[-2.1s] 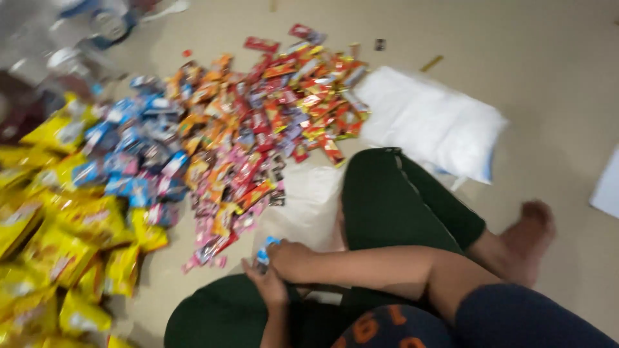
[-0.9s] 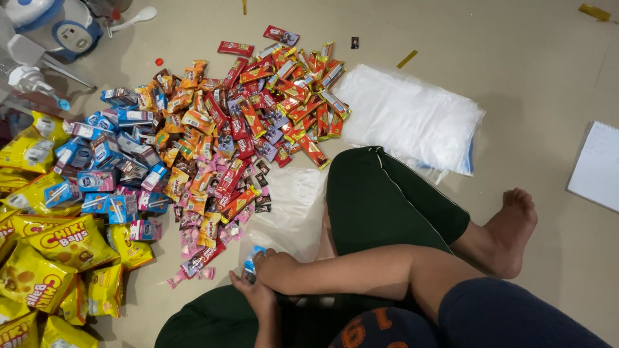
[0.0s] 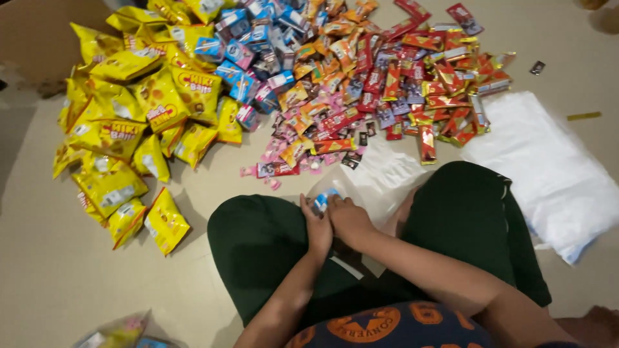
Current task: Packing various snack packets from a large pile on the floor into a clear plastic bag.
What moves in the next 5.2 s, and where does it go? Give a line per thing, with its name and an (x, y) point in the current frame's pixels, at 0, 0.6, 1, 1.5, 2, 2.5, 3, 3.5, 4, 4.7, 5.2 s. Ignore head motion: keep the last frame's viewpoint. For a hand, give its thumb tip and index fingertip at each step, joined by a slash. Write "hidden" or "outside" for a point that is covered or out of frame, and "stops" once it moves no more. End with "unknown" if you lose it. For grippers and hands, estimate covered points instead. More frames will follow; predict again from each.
small blue milk carton: (324, 201) (325, 200) (325, 200) (325, 200) (339, 198) (348, 201) (364, 195) hidden hidden (367, 177) (367, 177)
yellow Chiki Balls packet: (166, 221) (166, 221) (166, 221) (166, 221) (166, 221) (166, 221) (166, 221) (166, 221) (169, 220) (197, 159) (190, 171)
left hand: (330, 204)/(300, 195) (327, 207)/(298, 195) (325, 208)/(297, 197) (323, 208)/(298, 197) (327, 212)/(307, 191) (343, 209)/(340, 196) (358, 184)/(365, 165) (322, 150)/(327, 129) (165, 227)/(178, 233) (205, 196)/(179, 184) (196, 209)/(172, 204)
right hand: (337, 220)/(331, 199) (338, 215)/(332, 198) (336, 214)/(331, 199) (338, 218)/(332, 199) (347, 203)/(350, 192) (358, 205)/(361, 198) (402, 179)/(391, 179) (412, 167)/(391, 154) (392, 179)/(372, 157) (445, 162)/(440, 138) (468, 164)/(465, 139)

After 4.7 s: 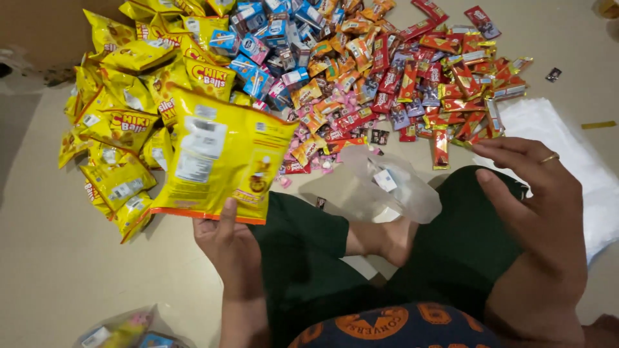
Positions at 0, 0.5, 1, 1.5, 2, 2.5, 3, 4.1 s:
clear plastic bag: (389, 186) (389, 186) (389, 186) (387, 194) (379, 190) (395, 180) (410, 144) (406, 184)
yellow Chiki Balls packet: (222, 158) (214, 170) (318, 156) (476, 169) (417, 188) (392, 185) (396, 143) (390, 164)
left hand: (230, 197)/(202, 183) (221, 209)/(195, 203) (301, 198)/(284, 184) (366, 151)/(362, 151) (348, 178)/(359, 144) (373, 186)/(373, 148) (380, 151)/(380, 120) (404, 234)/(399, 214)
right hand: (482, 171)/(478, 147) (507, 175)/(507, 149) (473, 185)/(509, 106) (503, 198)/(524, 209) (443, 214)/(452, 189) (395, 193)/(407, 178) (449, 122)/(438, 118) (324, 169)/(331, 151)

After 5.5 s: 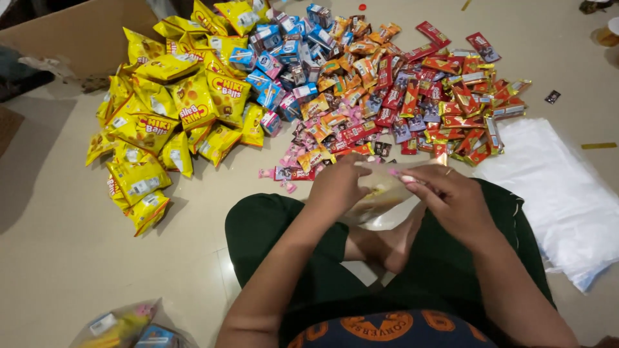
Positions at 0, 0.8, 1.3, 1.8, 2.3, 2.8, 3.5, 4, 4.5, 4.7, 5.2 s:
clear plastic bag: (382, 196) (371, 221) (372, 227) (365, 182) (353, 149) (360, 163) (371, 180) (359, 180) (344, 200) (341, 192) (351, 181)
yellow Chiki Balls packet: (372, 195) (364, 213) (366, 216) (351, 189) (347, 161) (358, 173) (353, 181) (343, 189) (332, 197) (329, 192) (332, 183)
small pink candies: (399, 176) (371, 208) hidden hidden hidden hidden hidden hidden hidden hidden hidden
orange and gold wafer bar: (440, 153) (440, 153) (440, 153) (440, 153) (440, 153) (439, 156) (422, 162) hidden hidden hidden hidden
red snack packet: hidden hidden hidden hidden hidden hidden hidden hidden (374, 110) (374, 110) (392, 100)
left hand: (365, 192)/(370, 175) (341, 240)/(362, 183) (327, 234)/(364, 206) (327, 199)/(337, 160) (313, 145)/(335, 139) (337, 189)/(350, 165) (336, 199)/(343, 162) (331, 196)/(333, 158) (309, 210)/(322, 181) (303, 195)/(311, 174) (309, 203)/(320, 172)
right hand: (406, 187)/(399, 167) (392, 219)/(374, 199) (416, 228)/(399, 213) (405, 167)/(393, 162) (398, 120)/(384, 117) (427, 166)/(447, 161) (429, 167)/(438, 148) (350, 204)/(339, 183) (384, 197)/(375, 192) (381, 188)/(370, 183) (387, 129)/(379, 112)

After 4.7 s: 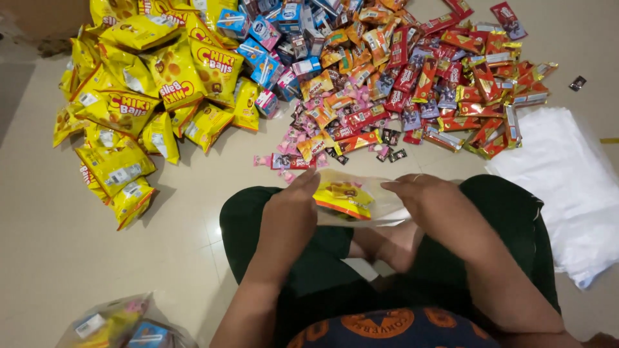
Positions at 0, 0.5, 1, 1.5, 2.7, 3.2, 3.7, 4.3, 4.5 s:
clear plastic bag: (356, 199) (368, 187) (368, 201) (367, 167) (332, 151) (321, 153) (322, 146) (307, 155) (309, 154)
yellow Chiki Balls packet: (342, 198) (346, 188) (346, 190) hidden (312, 142) (303, 148) (306, 161) (300, 164) (303, 166)
red snack packet: (398, 101) (405, 79) (429, 81) (370, 164) hidden hidden hidden hidden hidden
small orange snack packet: (316, 86) (316, 86) (316, 86) (316, 86) (318, 83) (336, 55) hidden hidden hidden
left hand: (312, 201)/(322, 177) (320, 211)/(332, 174) (324, 210)/(339, 160) (332, 180)/(337, 133) (295, 181)/(297, 127) (287, 177)/(296, 127) (307, 175)/(293, 126) (276, 147)/(275, 117) (284, 184)/(262, 132)
right hand: (402, 196)/(389, 188) (398, 112)/(390, 92) (441, 67)/(443, 61) (403, 156)/(403, 141) (329, 97)/(320, 81) (343, 76)/(350, 59) (309, 174)/(304, 153) (359, 164)/(355, 160) (359, 161)/(353, 154)

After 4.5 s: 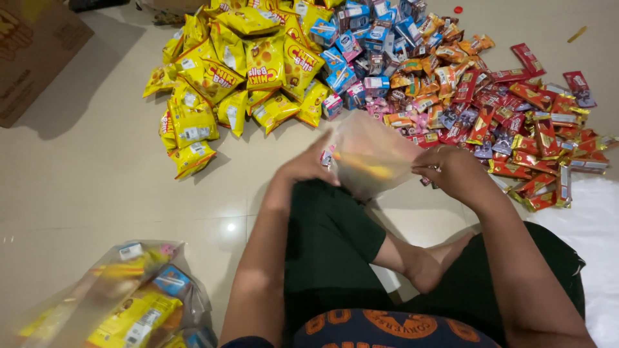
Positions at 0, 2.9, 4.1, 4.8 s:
clear plastic bag: (372, 157) hidden hidden (167, 271)
yellow Chiki Balls packet: (364, 166) hidden hidden (140, 282)
clear plastic bag: hidden (595, 267) (612, 264) (475, 217)
left hand: (343, 178)/(333, 128) (374, 238)/(380, 227) (396, 259)/(401, 237) (402, 220)/(401, 209)
right hand: (418, 174)/(414, 167) (543, 262)/(563, 256) outside (497, 251)/(487, 243)

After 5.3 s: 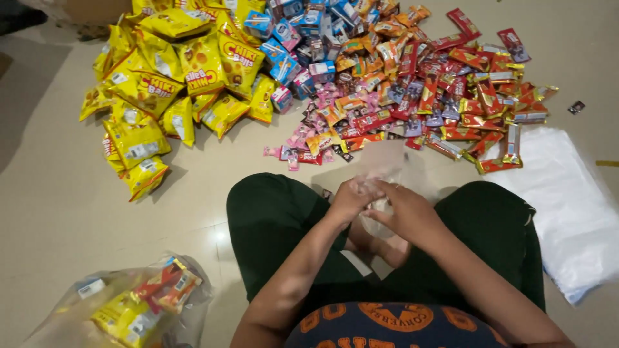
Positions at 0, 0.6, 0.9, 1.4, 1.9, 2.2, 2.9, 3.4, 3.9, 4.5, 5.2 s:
clear plastic bag: (377, 179) (349, 164) (356, 177) (353, 174) (361, 182) (369, 181) (389, 174) (412, 172) (411, 156) stops
pink and blue milk carton: (322, 70) (322, 70) (322, 70) (326, 74) (343, 159) (354, 185) (369, 197) (405, 191) (403, 173) (400, 149) (400, 146)
left hand: (388, 193)/(380, 181) (311, 160)/(306, 158) (310, 164)/(308, 149) (314, 157)/(309, 144) (339, 170)/(327, 145) (335, 188)/(318, 167) (349, 191)/(349, 182) (378, 134)/(376, 147) (391, 105)/(394, 97) (318, 152)/(314, 138) (326, 141)/(311, 124)
right hand: (369, 214)/(376, 186) (362, 151)/(365, 164) (323, 92)/(327, 96) (320, 84)/(333, 75) (345, 171)/(360, 159) (346, 193)/(366, 184) (388, 207)/(386, 199) (463, 158)/(451, 153) (445, 165)/(441, 131) (427, 173)/(425, 147) (432, 183)/(430, 146)

